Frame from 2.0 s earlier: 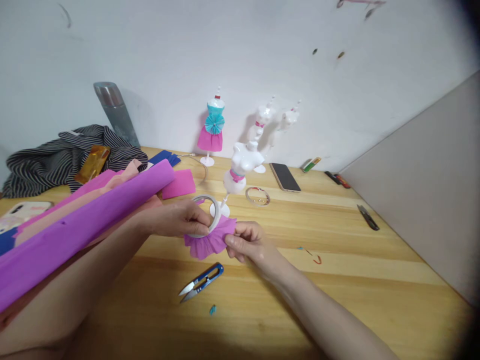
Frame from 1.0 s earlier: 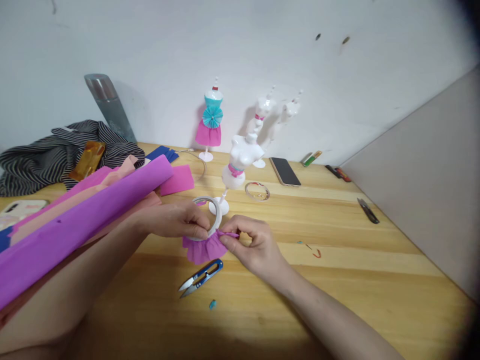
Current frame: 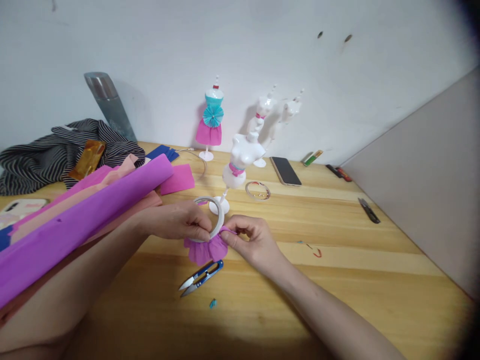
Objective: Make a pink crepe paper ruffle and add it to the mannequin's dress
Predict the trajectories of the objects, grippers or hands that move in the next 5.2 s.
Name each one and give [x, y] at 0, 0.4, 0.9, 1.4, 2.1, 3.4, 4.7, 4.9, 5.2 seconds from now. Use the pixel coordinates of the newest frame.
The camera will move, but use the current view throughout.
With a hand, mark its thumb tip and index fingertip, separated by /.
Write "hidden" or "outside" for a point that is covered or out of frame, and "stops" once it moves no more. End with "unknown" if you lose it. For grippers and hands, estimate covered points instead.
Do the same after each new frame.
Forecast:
purple-pink crepe paper ruffle: [208, 250] [208, 250] [208, 250] [209, 251] [209, 249] [209, 252] [210, 239] [206, 232] [194, 227]
white tape roll: [208, 218] [207, 218] [208, 218] [208, 219] [207, 218] [210, 219] [203, 213] [199, 209] [189, 207]
left hand: [210, 240]/[189, 234] [210, 239]/[189, 233] [211, 239]/[190, 235] [213, 240]/[191, 233] [214, 238]/[189, 230] [212, 240]/[189, 231] [206, 231]/[188, 228] [204, 222]/[190, 224] [199, 213]/[188, 215]
right hand: [219, 233]/[223, 242] [219, 232]/[223, 242] [219, 232]/[225, 244] [218, 231]/[226, 245] [226, 230]/[229, 239] [220, 232]/[228, 238] [226, 224]/[232, 235] [228, 211]/[235, 217] [226, 207]/[225, 198]

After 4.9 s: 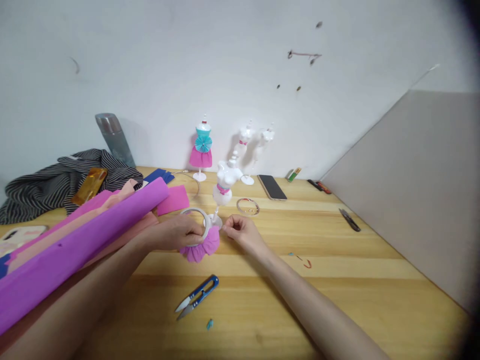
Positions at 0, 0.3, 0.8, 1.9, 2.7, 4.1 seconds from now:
purple-pink crepe paper ruffle: [201, 248] [190, 244] [212, 264] [208, 285] [213, 284] [200, 257]
white tape roll: [194, 226] [185, 225] [206, 240] [228, 261] [239, 276] [222, 254]
white mini mannequin with pink waistband: [224, 187] [224, 187] [224, 187] [224, 187] [223, 182] [235, 162]
left hand: [199, 239]/[186, 241] [195, 230]/[184, 233] [213, 253]/[208, 262] [222, 238]/[211, 247] [222, 214]/[220, 209] [210, 171]/[206, 168]
right hand: [220, 227]/[227, 232] [219, 224]/[219, 216] [216, 237]/[216, 241] [235, 251]/[234, 255] [247, 270]/[241, 269] [229, 248]/[225, 251]

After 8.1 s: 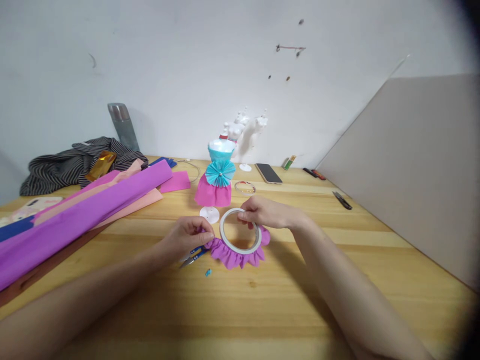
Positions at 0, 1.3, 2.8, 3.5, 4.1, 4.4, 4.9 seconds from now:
purple-pink crepe paper ruffle: [237, 258] [234, 222] [241, 258] [239, 262] [218, 261] [208, 264] [214, 249]
white tape roll: [241, 231] [250, 199] [231, 213] [231, 204] [237, 205] [233, 203] [233, 202]
left hand: [218, 239]/[211, 240] [205, 220]/[201, 215] [227, 250]/[229, 256] [223, 248]/[225, 275] [218, 242]/[211, 274] [223, 234]/[209, 262] [216, 224]/[201, 252]
right hand: [237, 218]/[251, 227] [252, 191]/[266, 206] [253, 202]/[247, 221] [277, 215]/[251, 226] [244, 217]/[232, 220] [236, 223]/[228, 222] [234, 220]/[228, 219]

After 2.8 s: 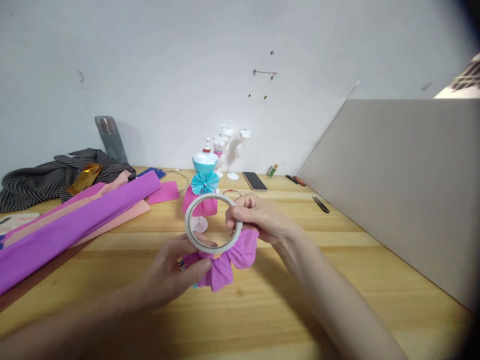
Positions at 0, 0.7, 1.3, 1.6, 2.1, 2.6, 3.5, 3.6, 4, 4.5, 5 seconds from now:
purple-pink crepe paper ruffle: [223, 266] [217, 269] [200, 270] [191, 274] [198, 258] [194, 267] [191, 273] [190, 273] [199, 256] [174, 269] [162, 247]
white tape roll: [214, 223] [209, 215] [216, 215] [214, 213] [214, 212] [212, 213] [208, 213] [207, 213] [206, 217] [198, 226] [183, 240]
left hand: [212, 259]/[214, 265] [205, 257]/[207, 284] [201, 251]/[195, 283] [206, 243]/[194, 272] [201, 234]/[187, 263] [207, 239]/[203, 256] [200, 242]/[188, 269] [200, 245]/[188, 272] [198, 245]/[194, 259] [193, 240]/[177, 259] [181, 223]/[172, 242]
right hand: [232, 211]/[230, 229] [245, 223]/[227, 234] [222, 226]/[213, 230] [215, 232]/[210, 232] [214, 229]/[211, 228] [212, 225]/[208, 226] [207, 225]/[205, 226] [208, 226]/[205, 227] [210, 216]/[207, 226] [203, 215]/[199, 234] [196, 225]/[197, 246]

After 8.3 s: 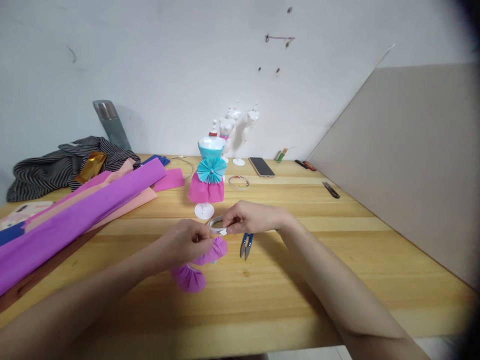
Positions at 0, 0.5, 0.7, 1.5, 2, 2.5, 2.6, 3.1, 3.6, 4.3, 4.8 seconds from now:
purple-pink crepe paper ruffle: [198, 263] [167, 235] [166, 238] [204, 254] [195, 253] [188, 242] [188, 241] [197, 240] [191, 232] stops
white tape roll: [218, 226] [224, 223] [225, 223] [233, 214] [231, 214] [227, 214] stops
blue thread snips: [246, 243] [246, 243] [246, 243] [246, 243] [246, 243] [246, 243] [246, 243] [246, 243] [247, 243] [230, 232] [236, 230]
left hand: [209, 246]/[193, 246] [204, 236]/[203, 239] [213, 236]/[205, 241] [194, 237]/[200, 239] [169, 240]/[182, 240] [182, 227]/[189, 220] [183, 225]/[190, 218] [185, 230]/[180, 232] [173, 225]/[167, 228] [172, 222]/[165, 226] [169, 220]/[164, 224]
right hand: [229, 232]/[232, 236] [231, 237]/[237, 239] [233, 235]/[237, 238] [244, 224]/[239, 226] [220, 227]/[217, 234] [190, 241]/[196, 244] [190, 239]/[199, 243] [226, 219]/[227, 224] [257, 235]/[250, 239] [234, 227]/[224, 230] [234, 227]/[230, 234]

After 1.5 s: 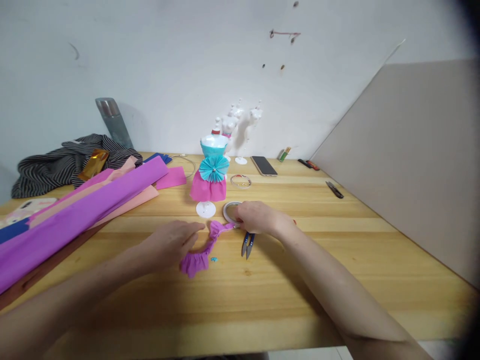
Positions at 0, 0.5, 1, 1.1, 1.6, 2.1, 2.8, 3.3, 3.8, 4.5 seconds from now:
purple-pink crepe paper ruffle: [205, 252] [196, 251] [189, 241] [189, 240] [198, 238] [192, 230] [191, 228] stops
blue thread snips: [247, 243] [247, 243] [247, 243] [247, 243] [247, 243] [248, 242] [231, 230] [238, 229] [261, 227] [245, 220]
left hand: [195, 235]/[201, 237] [171, 238]/[184, 238] [183, 225]/[191, 218] [185, 223]/[191, 216] [186, 228]/[181, 230] [175, 223]/[168, 226] [173, 220]/[166, 224] stops
right hand: [245, 223]/[241, 225] [222, 226]/[219, 232] [191, 239]/[197, 243] [192, 237]/[200, 242] [228, 217]/[228, 223] [258, 234]/[251, 238] [235, 226]/[226, 229] [235, 226]/[232, 233] [262, 227]/[256, 233] [246, 223]/[240, 225]

